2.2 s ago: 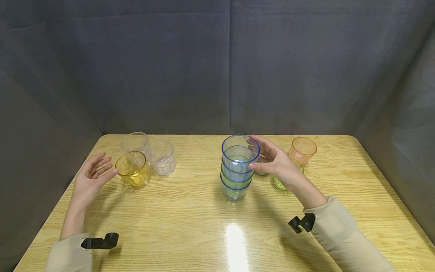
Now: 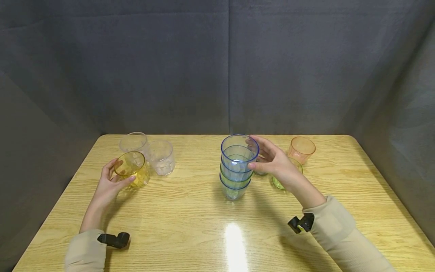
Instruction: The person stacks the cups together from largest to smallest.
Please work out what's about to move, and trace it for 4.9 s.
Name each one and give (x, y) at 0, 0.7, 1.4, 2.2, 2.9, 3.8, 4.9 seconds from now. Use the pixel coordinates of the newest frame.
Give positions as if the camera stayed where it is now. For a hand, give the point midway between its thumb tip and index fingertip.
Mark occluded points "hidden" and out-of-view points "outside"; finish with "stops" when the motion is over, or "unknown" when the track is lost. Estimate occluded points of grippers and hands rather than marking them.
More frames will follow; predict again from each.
yellow transparent cup: (133, 169) (127, 172) (144, 156) (184, 137) (200, 122) (231, 125) (237, 134)
left hand: (131, 165) (124, 165) (141, 153) (177, 135) (189, 121) (219, 122) (229, 130)

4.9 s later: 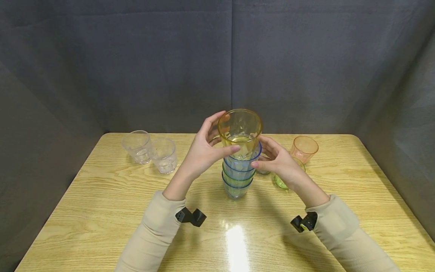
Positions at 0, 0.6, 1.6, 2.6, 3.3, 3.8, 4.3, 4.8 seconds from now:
left hand: (231, 129) (235, 134) (234, 138) (204, 137) (158, 144) (151, 152) (153, 154) (157, 154)

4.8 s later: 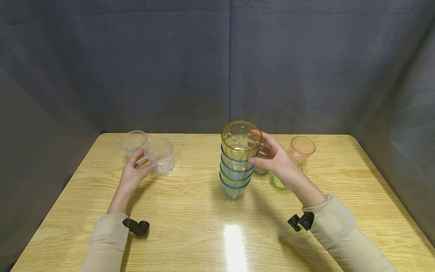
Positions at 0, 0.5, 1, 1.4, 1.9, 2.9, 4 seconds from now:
clear plastic cup: (160, 156) (162, 156) (167, 158) (172, 158) (175, 159) (175, 157) (187, 127)
left hand: (155, 155) (157, 155) (163, 156) (169, 154) (173, 155) (171, 150) (182, 126)

